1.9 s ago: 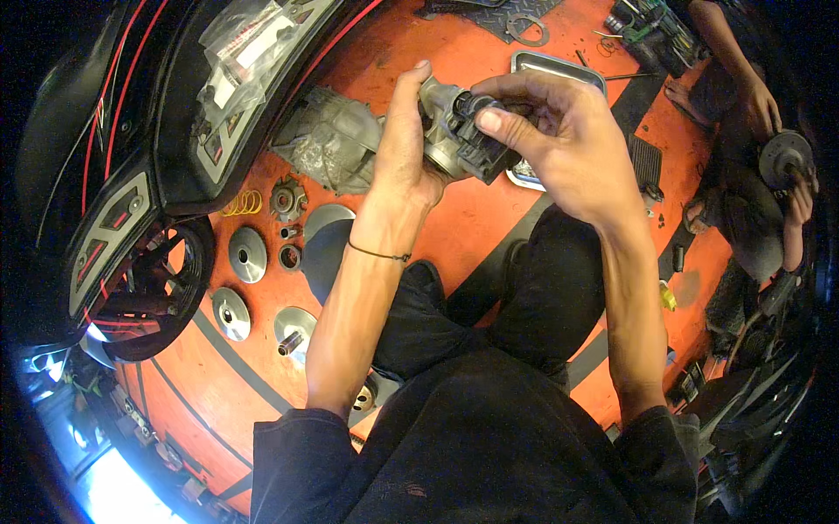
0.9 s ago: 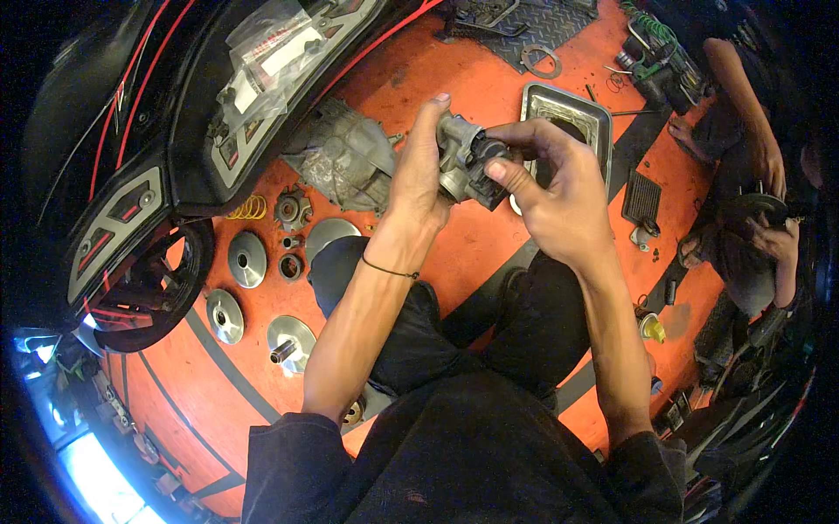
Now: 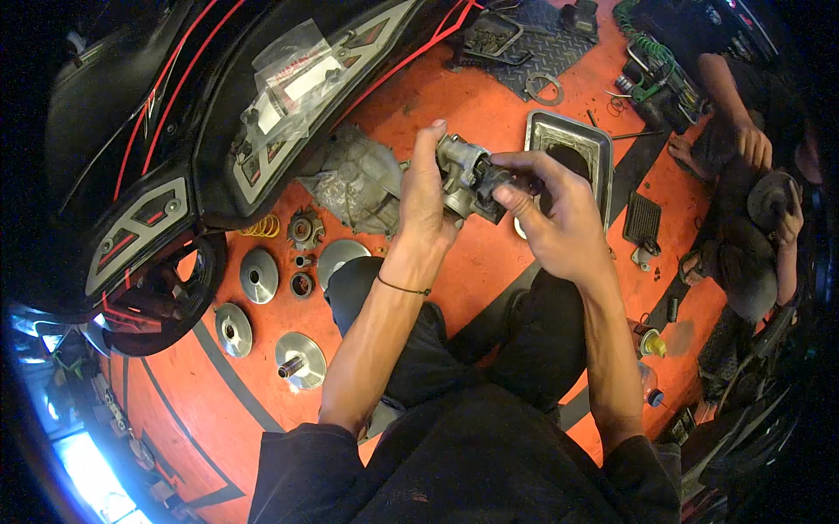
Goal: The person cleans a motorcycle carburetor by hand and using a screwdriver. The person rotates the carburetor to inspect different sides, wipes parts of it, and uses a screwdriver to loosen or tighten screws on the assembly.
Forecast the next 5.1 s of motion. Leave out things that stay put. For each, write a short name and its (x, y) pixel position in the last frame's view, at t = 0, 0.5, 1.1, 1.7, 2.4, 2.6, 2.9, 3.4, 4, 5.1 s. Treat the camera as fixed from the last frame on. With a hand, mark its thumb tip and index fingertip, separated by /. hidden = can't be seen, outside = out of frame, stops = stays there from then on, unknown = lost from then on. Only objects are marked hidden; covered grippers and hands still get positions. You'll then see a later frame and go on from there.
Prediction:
grey metal carburetor body: (465, 179) (461, 177) (474, 186) (530, 222) (543, 240) (547, 238) (544, 237) (536, 226) (527, 221) (522, 195)
black plastic valve with connector: (498, 177) (487, 177) (496, 185) (558, 208) (580, 233) (582, 232) (577, 229) (572, 204) (561, 200) (554, 206)
left hand: (437, 123)/(459, 145) (434, 121)/(459, 143) (459, 124)/(474, 153) (526, 168)/(545, 197) (535, 189)/(542, 202) (537, 190)/(539, 205) (535, 187)/(533, 201) (527, 180)/(541, 209) (523, 177)/(538, 203) (507, 167)/(518, 148)
right hand: (498, 192)/(500, 164) (482, 218)/(494, 166) (508, 215)/(498, 179) (562, 241)/(563, 200) (585, 258)/(588, 218) (584, 260)/(589, 220) (579, 254)/(583, 217) (573, 221)/(574, 194) (566, 211)/(564, 190) (550, 235)/(565, 190)

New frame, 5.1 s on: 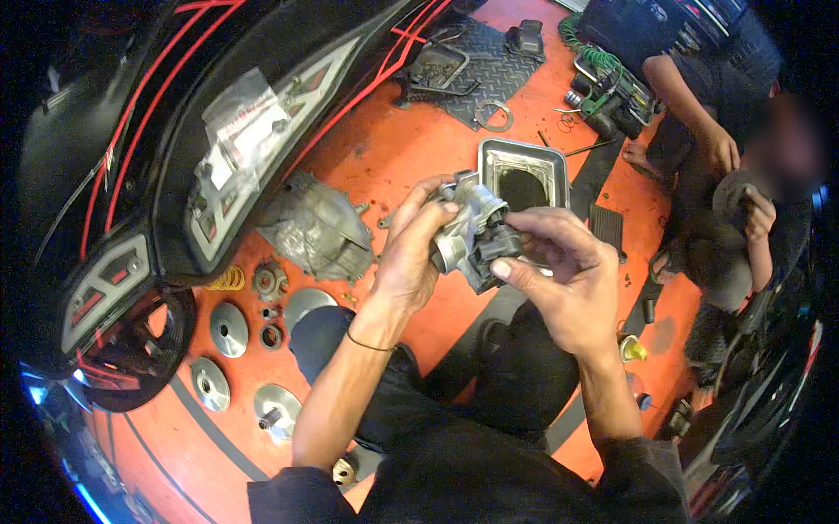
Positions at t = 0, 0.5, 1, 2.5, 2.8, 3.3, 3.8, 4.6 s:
grey metal carburetor body: (469, 231) (449, 236) (446, 233) (422, 217) (422, 204) (428, 181) (413, 196) (397, 197)
black plastic valve with connector: (499, 240) (457, 247) (447, 241) (456, 232) (461, 217) (470, 206) (435, 228) (418, 231)
left hand: (450, 204)/(462, 183) (425, 179)/(459, 197) (409, 174)/(453, 196) (400, 181)/(417, 175) (399, 181)/(391, 174) (392, 192)/(419, 157) (370, 169)/(405, 167) (359, 169)/(391, 165)
right hand: (498, 270)/(510, 221) (458, 283)/(476, 235) (451, 274)/(468, 234) (469, 267)/(473, 216) (457, 245)/(473, 200) (463, 236)/(489, 185) (438, 252)/(453, 215) (427, 264)/(435, 224)

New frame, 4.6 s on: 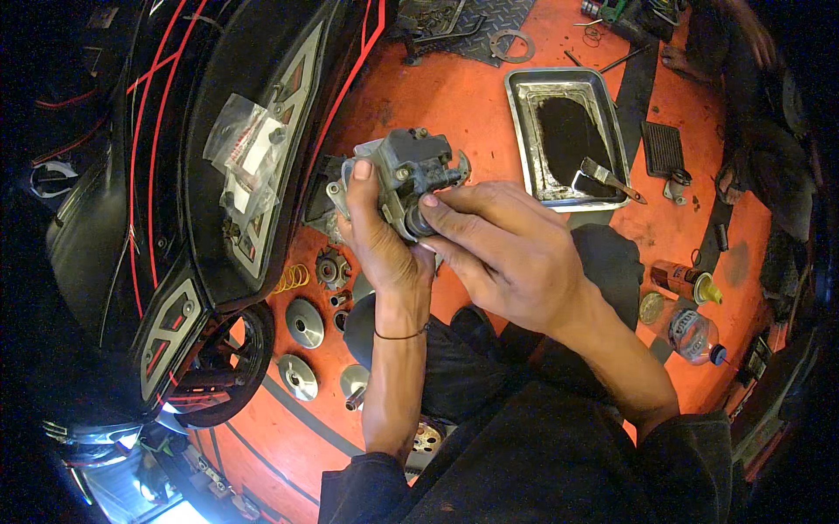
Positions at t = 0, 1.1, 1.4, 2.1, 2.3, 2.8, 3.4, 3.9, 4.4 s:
grey metal carburetor body: (400, 179) (397, 179) (384, 177) (325, 213) (325, 212) (327, 177) (334, 202) (340, 198) (344, 196)
black plastic valve with connector: (421, 219) (421, 210) (393, 208) (355, 278) (359, 276) (396, 197) (413, 208) (429, 224) (425, 219)
left hand: (347, 166)/(385, 146) (364, 159)/(380, 160) (345, 163)/(374, 158) (274, 248)/(295, 163) (271, 250)/(291, 167) (269, 216)/(298, 150) (299, 241)/(280, 193) (312, 230)/(287, 189) (320, 221)/(289, 191)
right hand: (442, 250)/(435, 208) (446, 232)/(421, 199) (418, 251)/(388, 194) (374, 295)/(351, 280) (378, 290)/(362, 270) (410, 214)/(403, 180) (409, 226)/(416, 185) (420, 211)/(424, 189) (424, 196)/(425, 190)

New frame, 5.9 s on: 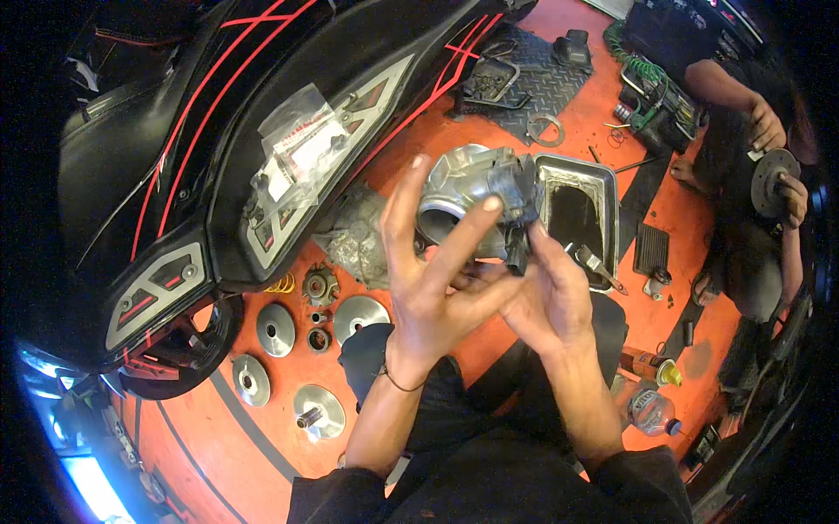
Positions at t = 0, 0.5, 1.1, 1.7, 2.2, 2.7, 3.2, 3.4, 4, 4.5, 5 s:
grey metal carburetor body: (477, 199) (485, 197) (482, 193) (501, 185) (498, 185) (497, 184) (482, 190) (486, 186) (352, 185) (341, 185) (340, 188)
black plastic valve with connector: (518, 249) (526, 252) (495, 239) (510, 237) (512, 242) (511, 242) (492, 232) (496, 227) (370, 212) (361, 217) (358, 215)
small metal retaining bracket with screw: hidden hidden hidden hidden hidden hidden hidden hidden (384, 82) (364, 85) (386, 70)
left hand: (515, 268)/(495, 204) (518, 270)/(512, 223) (509, 250)/(431, 169) (526, 261)/(447, 158) (535, 269)/(440, 156) (530, 266)/(438, 157) (519, 239)/(444, 161) (503, 231)/(448, 167) (352, 213)/(352, 180) (344, 220)/(337, 176) (346, 222)/(333, 178)
right hand: (541, 228)/(505, 197) (548, 231)/(511, 198) (531, 230)/(509, 207) (542, 236)/(528, 210) (540, 235)/(526, 210) (544, 236)/(525, 210) (531, 232)/(516, 205) (534, 228)/(513, 205) (376, 91)/(367, 77) (368, 93)/(365, 85) (377, 73)/(389, 72)

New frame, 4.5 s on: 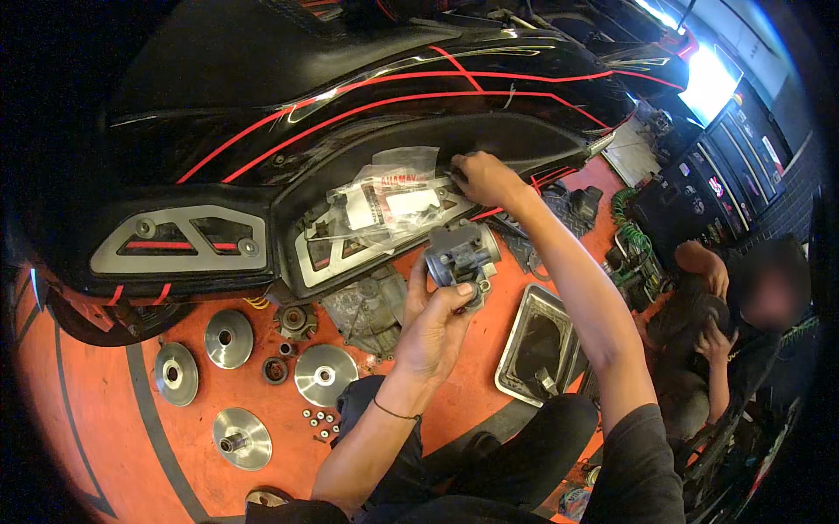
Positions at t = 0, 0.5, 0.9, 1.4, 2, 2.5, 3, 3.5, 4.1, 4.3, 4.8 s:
grey metal carburetor body: (461, 258) (464, 260) (491, 272) (516, 288) (519, 293) (525, 298) (517, 300) (519, 300) (519, 299) (509, 297) (504, 291)
black plastic valve with connector: (467, 291) (469, 289) (495, 304) (520, 320) (518, 324) (531, 328) (527, 328) (523, 328) (514, 331) (500, 329) (487, 327)
small metal retaining bracket with screw: (459, 172) (487, 172) (558, 303) (534, 318) (535, 326) (544, 327) (543, 323) (535, 329) (530, 334) (516, 333) (517, 338)
left hand: (462, 289)/(450, 246) (465, 291)/(453, 247) (500, 306)/(470, 254) (529, 324)/(493, 265) (527, 325)/(501, 272) (531, 328)/(507, 279) (531, 324)/(502, 278) (524, 328)/(505, 285) (518, 330)/(509, 287) (504, 329)/(503, 285) (498, 328)/(495, 284)
right hand: (460, 181)/(457, 171) (482, 172)/(485, 174) (561, 310)/(557, 295) (543, 328)/(545, 314) (547, 338)/(548, 320) (548, 342)/(550, 326) (545, 337)/(550, 324) (538, 340)/(542, 326) (531, 346)/(537, 326) (522, 344)/(523, 327) (520, 353)/(524, 326)

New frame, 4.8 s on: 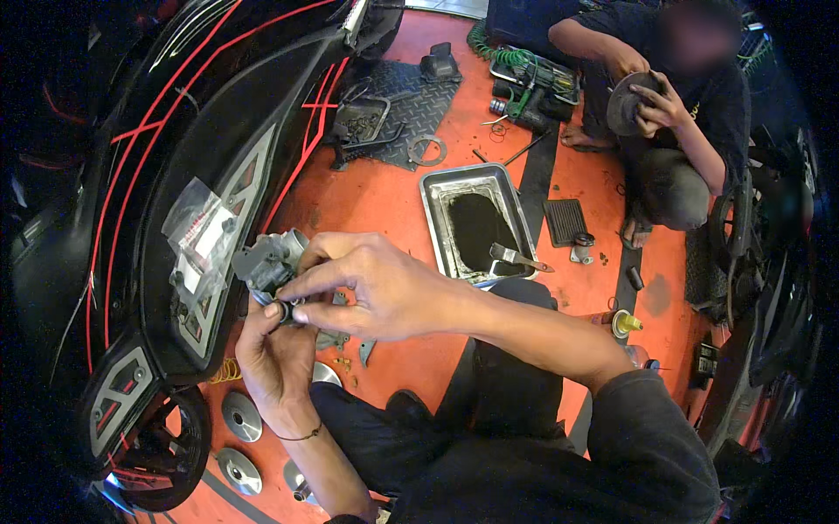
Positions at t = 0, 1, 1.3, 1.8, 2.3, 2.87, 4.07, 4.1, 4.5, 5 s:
grey metal carburetor body: (270, 266) (298, 268) (289, 254) (281, 253) (272, 279) (245, 313) (329, 263) (327, 265) (301, 272) (305, 277)
black plastic valve with connector: (279, 310) hidden hidden hidden hidden (263, 348) (317, 286) (315, 287) hidden hidden
small metal retaining bracket with screw: (291, 310) hidden hidden hidden hidden (268, 348) hidden hidden hidden hidden
left hand: (273, 312)/(273, 260) (312, 282)/(294, 244) (302, 281)/(290, 244) (299, 280)/(288, 249) (283, 300)/(271, 267) (248, 346)/(250, 314) (319, 277)/(323, 256) (313, 278)/(316, 257) (296, 276)/(306, 257) (280, 281)/(291, 257)
right hand: (309, 320)/(291, 292) (346, 278)/(342, 259) (347, 257)/(345, 237) (354, 229)/(351, 219) (337, 281)/(332, 257) (282, 352)/(273, 329) (502, 121)/(523, 99) (504, 116)/(525, 95) (476, 151)/(479, 156) (412, 211)/(410, 213)

